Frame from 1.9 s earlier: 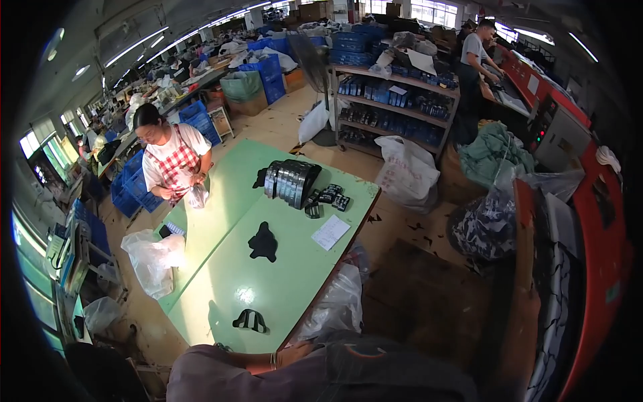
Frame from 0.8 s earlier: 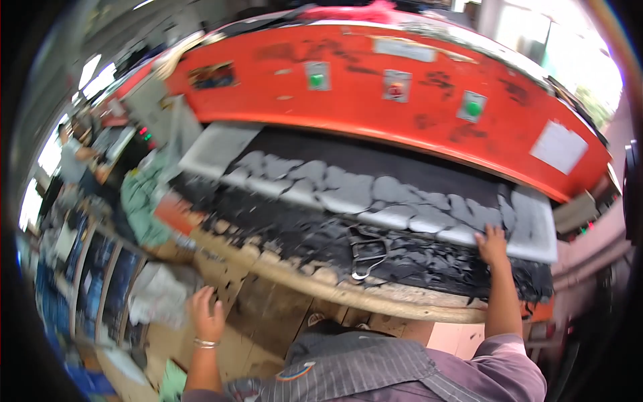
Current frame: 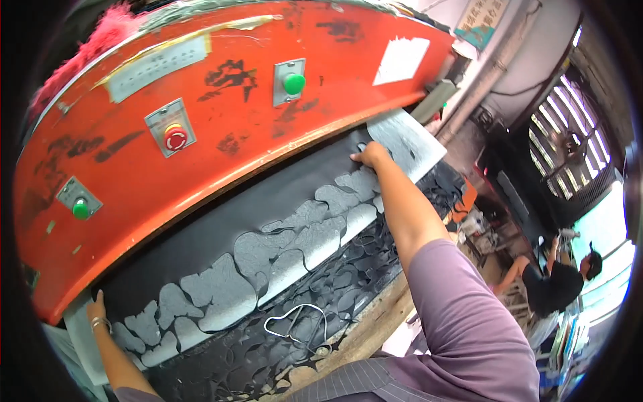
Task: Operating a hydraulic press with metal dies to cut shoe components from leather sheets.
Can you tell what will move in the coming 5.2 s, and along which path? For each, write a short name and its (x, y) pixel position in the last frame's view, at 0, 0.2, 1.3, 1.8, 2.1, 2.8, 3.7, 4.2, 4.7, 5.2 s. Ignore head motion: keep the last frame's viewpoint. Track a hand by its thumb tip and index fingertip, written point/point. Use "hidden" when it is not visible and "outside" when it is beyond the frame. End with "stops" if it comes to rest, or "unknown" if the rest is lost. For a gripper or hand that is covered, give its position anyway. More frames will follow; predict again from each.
metal cutting die: (298, 327) (298, 327) (298, 327) (298, 327) (298, 327) (298, 327) (321, 337) hidden hidden hidden
black leather sheet: (241, 221) (230, 222) (260, 220) (268, 209) (284, 203) (258, 232) (224, 257) stops
left hand: (92, 299)/(89, 314) (86, 301)/(83, 306) (131, 312)/(114, 306) (133, 321)/(115, 312) (135, 316)/(117, 307) (171, 356)/(147, 348) (256, 397)/(255, 389) (283, 360)/(284, 342) (326, 328)/(347, 322) (329, 323)/(351, 324)
right hand: (342, 157)/(361, 155) (339, 157)/(352, 157) (362, 140)/(371, 146) (362, 127)/(370, 128) (376, 123)/(386, 119) (393, 193)/(397, 172) (349, 358)/(338, 339) (339, 394)/(332, 384) (433, 369)/(435, 368) (345, 390)/(343, 388)

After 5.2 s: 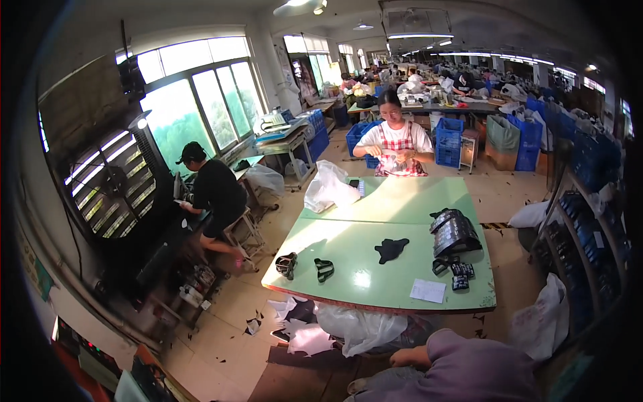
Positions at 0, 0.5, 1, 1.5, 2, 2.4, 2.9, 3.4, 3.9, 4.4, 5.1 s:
sliding press table with white cutting board: (149, 387) (149, 387) (149, 387) (149, 387) (149, 387) (149, 387) (149, 387) (149, 387) hidden hidden outside
right hand: (390, 370)/(391, 367) (425, 366)/(422, 364) (398, 362)/(404, 363) (366, 377)/(366, 372) outside outside unknown

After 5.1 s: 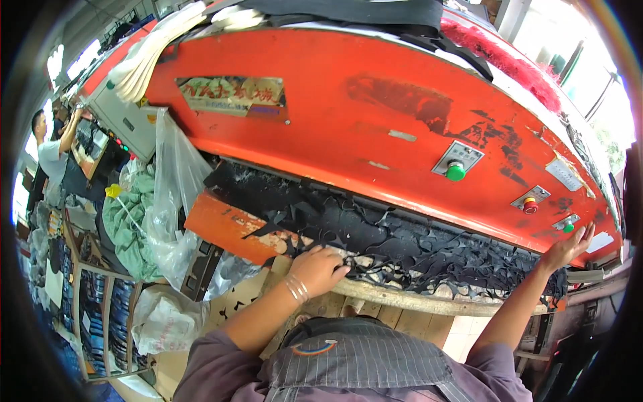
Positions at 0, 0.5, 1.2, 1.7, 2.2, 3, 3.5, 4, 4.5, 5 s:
metal cutting die: (331, 169) (331, 169) (376, 155) (381, 171) (380, 171) hidden hidden (382, 173) (412, 172) (417, 175)
sliding press table with white cutting board: (382, 229) (363, 227) (384, 222) (384, 222) (393, 225) (407, 250) (392, 229) (407, 231) (413, 236) (413, 236)
left hand: (348, 268)/(340, 266) (345, 275)/(335, 276) (322, 205)/(324, 199) (351, 176)/(346, 148) (347, 177)/(344, 151) (439, 227)/(422, 232) (375, 278)/(366, 277) (374, 255)/(370, 253) (376, 191)/(376, 171) (382, 193)/(379, 168)
right hand: (583, 227)/(591, 224) (336, 158)/(333, 148) (395, 149)/(398, 138) (384, 197)/(397, 173) (381, 197)/(393, 177) (552, 234)/(562, 226) (396, 303)/(403, 287) (377, 171)/(363, 165) (420, 175)/(429, 177) (422, 205)/(430, 184)

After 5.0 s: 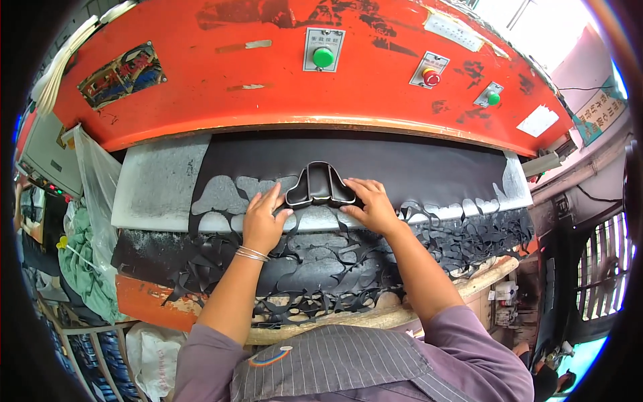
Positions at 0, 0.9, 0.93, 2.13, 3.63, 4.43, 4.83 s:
metal cutting die: (320, 187) (338, 213) (338, 213) (298, 204) (380, 190) stops
sliding press table with white cutting board: (337, 251) (337, 251) (337, 251) (337, 251) (337, 251) (352, 245) (345, 239)
left hand: (289, 212)/(277, 183) (341, 144)/(327, 147) (342, 145)/(327, 150) (357, 296)/(363, 269) (314, 167)/(309, 156) (379, 319)/(369, 315) (373, 319)/(363, 309)
right hand: (343, 209)/(345, 180) (537, 133)/(544, 133) (536, 132)/(543, 134) (293, 185)/(287, 182) (463, 152)/(472, 133) (396, 323)/(392, 309) (373, 226)/(365, 222)

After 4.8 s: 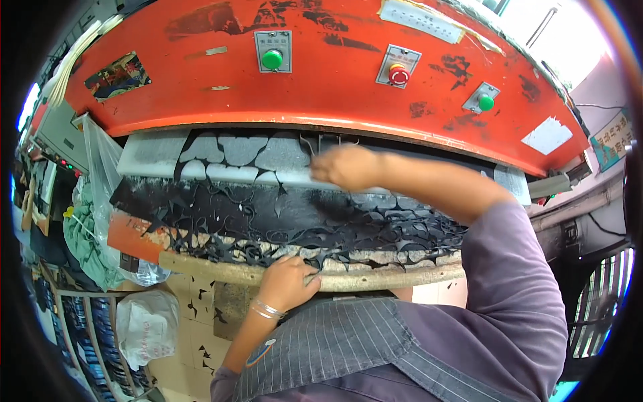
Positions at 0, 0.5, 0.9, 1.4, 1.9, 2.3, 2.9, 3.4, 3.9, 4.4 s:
metal cutting die: (327, 147) (352, 133) (371, 148) (367, 151) (383, 165) (383, 165) (383, 165) (405, 140) (408, 149) (411, 150)
sliding press table with white cutting board: (316, 208) (343, 211) (343, 211) (343, 211) (343, 211) (345, 205) (338, 208) (353, 201) (353, 201) (361, 202)
left hand: (316, 280)/(310, 270) (316, 177)/(313, 148) (340, 172)/(330, 143) (336, 171)/(330, 145) (265, 80)/(257, 91) (332, 273)/(326, 265) (361, 265)/(352, 252) (360, 189)/(359, 168) (374, 172)/(368, 140) (372, 172)/(367, 141)
right hand: (328, 190)/(323, 185) (367, 130)/(372, 128) (391, 172)/(395, 150) (385, 178)/(390, 154) (503, 97)/(529, 96) (352, 289)/(349, 260) (356, 192)/(352, 181) (415, 140)/(421, 141) (404, 182)/(418, 159) (404, 183)/(417, 161)

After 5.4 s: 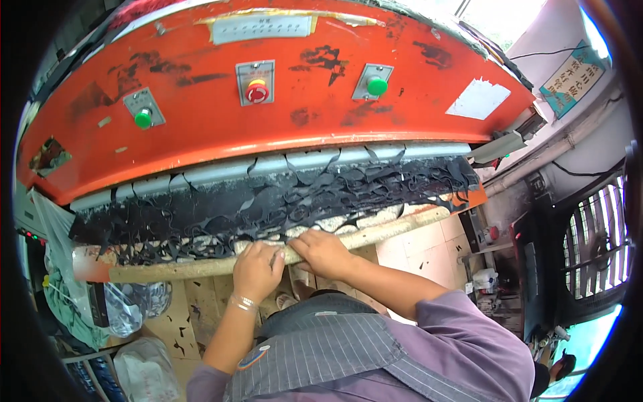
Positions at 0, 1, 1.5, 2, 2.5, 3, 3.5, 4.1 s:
metal cutting die: hidden (339, 108) (363, 119) (350, 126) (350, 125) hidden hidden (345, 125)
sliding press table with white cutting board: (276, 191) (312, 195) (312, 195) (312, 195) (299, 203) (303, 180) (304, 184) (333, 178)
left hand: (280, 254)/(277, 251) (310, 163)/(303, 142) (325, 160)/(317, 143) (340, 165)/(330, 151) (337, 161)/(329, 148) (137, 113)/(142, 128) (331, 241)/(325, 238) (326, 195)/(322, 198)
right hand: (300, 269)/(294, 246) (336, 119)/(337, 117) (368, 153)/(365, 131) (382, 166)/(379, 143) (377, 165)/(375, 141) (368, 92)/(383, 87) (353, 248)/(350, 231) (318, 135)/(316, 136)

